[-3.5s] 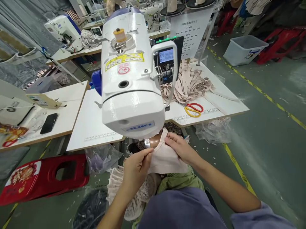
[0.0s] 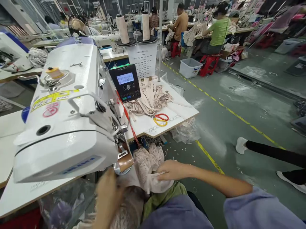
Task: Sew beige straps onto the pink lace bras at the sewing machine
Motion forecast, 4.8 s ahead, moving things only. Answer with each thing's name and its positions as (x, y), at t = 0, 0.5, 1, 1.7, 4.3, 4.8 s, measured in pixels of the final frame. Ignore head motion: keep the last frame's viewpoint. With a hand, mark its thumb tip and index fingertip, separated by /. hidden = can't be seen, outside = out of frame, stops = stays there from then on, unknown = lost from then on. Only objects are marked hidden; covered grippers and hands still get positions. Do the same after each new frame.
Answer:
pink lace bra: hidden (157, 182) (151, 189) (141, 199) (136, 190) (138, 182)
beige strap: hidden (178, 115) (164, 104) (136, 178) hidden hidden
left hand: (125, 178)/(121, 174) (155, 183)/(149, 194) (138, 179)/(140, 188) (130, 186)/(135, 196) (122, 169)/(131, 170) (118, 175)/(126, 170)

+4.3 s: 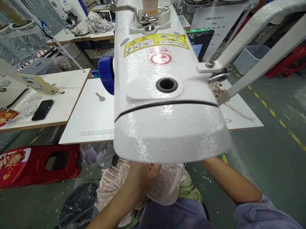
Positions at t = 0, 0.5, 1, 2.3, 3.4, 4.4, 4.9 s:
pink lace bra: (166, 181) (174, 174) (175, 167) (173, 165) (185, 186) stops
empty purple bobbin: hidden hidden hidden hidden hidden (164, 179) (172, 169)
metal bobbin case: hidden hidden hidden hidden (155, 159) (158, 184) (161, 175)
left hand: (159, 155)/(164, 159) (154, 160)/(159, 156) (155, 162)/(159, 158) (159, 160)/(154, 155) (161, 156)/(150, 146) (164, 183)/(165, 185) (161, 177)/(162, 172)

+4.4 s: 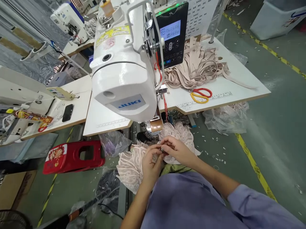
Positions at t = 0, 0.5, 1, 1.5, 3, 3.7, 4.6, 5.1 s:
orange bobbin full of thread: (107, 8) (107, 8) hidden hidden hidden hidden (71, 57) hidden
empty purple bobbin: (161, 148) (168, 141) (146, 21) (98, 13) hidden hidden (99, 7) (101, 6)
metal bobbin case: (157, 153) (158, 145) hidden hidden hidden hidden hidden hidden
left hand: (162, 152)/(163, 153) (158, 146)/(159, 143) (110, 3)/(107, 14) outside unknown
right hand: (160, 146)/(160, 144) (171, 138)/(167, 140) (148, 11)/(143, 20) (95, 12)/(98, 17) unknown

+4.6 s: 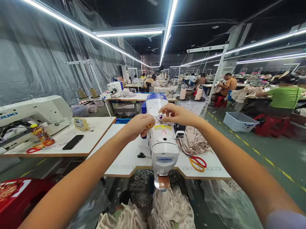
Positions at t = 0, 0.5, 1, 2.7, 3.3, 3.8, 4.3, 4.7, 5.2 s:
orange bobbin full of thread: (146, 130) hidden hidden (169, 210) hidden hidden hidden (171, 223) (167, 223)
metal bobbin case: hidden hidden hidden hidden (167, 218) (159, 213) hidden hidden hidden
thread snips on red cord: hidden hidden hidden hidden hidden hidden outside (182, 217) (188, 215)
right hand: (163, 119)/(162, 118) (156, 114)/(156, 115) (190, 159)/(188, 163) (175, 210)/(172, 222) (167, 170)/(166, 175) unknown

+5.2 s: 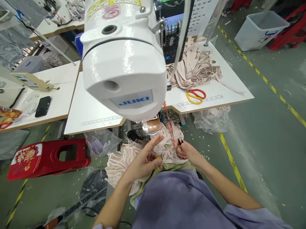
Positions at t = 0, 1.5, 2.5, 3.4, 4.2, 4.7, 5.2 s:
pink lace bra: (168, 148) (168, 148) (168, 148) (168, 148) (168, 148) (180, 149) (178, 161)
orange bobbin full of thread: (159, 158) (159, 149) (159, 150) hidden hidden hidden hidden
thread snips on red cord: (180, 144) (175, 146) (173, 144) (168, 121) hidden hidden hidden
left hand: (164, 159)/(161, 134) (161, 151)/(160, 150) (160, 153)/(161, 152) (152, 130)/(144, 126) unknown
right hand: (179, 142)/(174, 150) (163, 146)/(166, 152) (160, 147)/(160, 149) (148, 129)/(151, 131) unknown

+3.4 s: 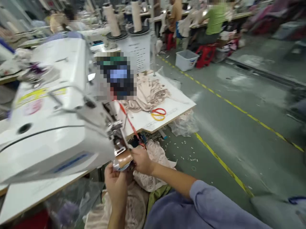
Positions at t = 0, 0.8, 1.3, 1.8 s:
pink lace bra: (155, 172) (155, 172) (163, 168) (162, 184)

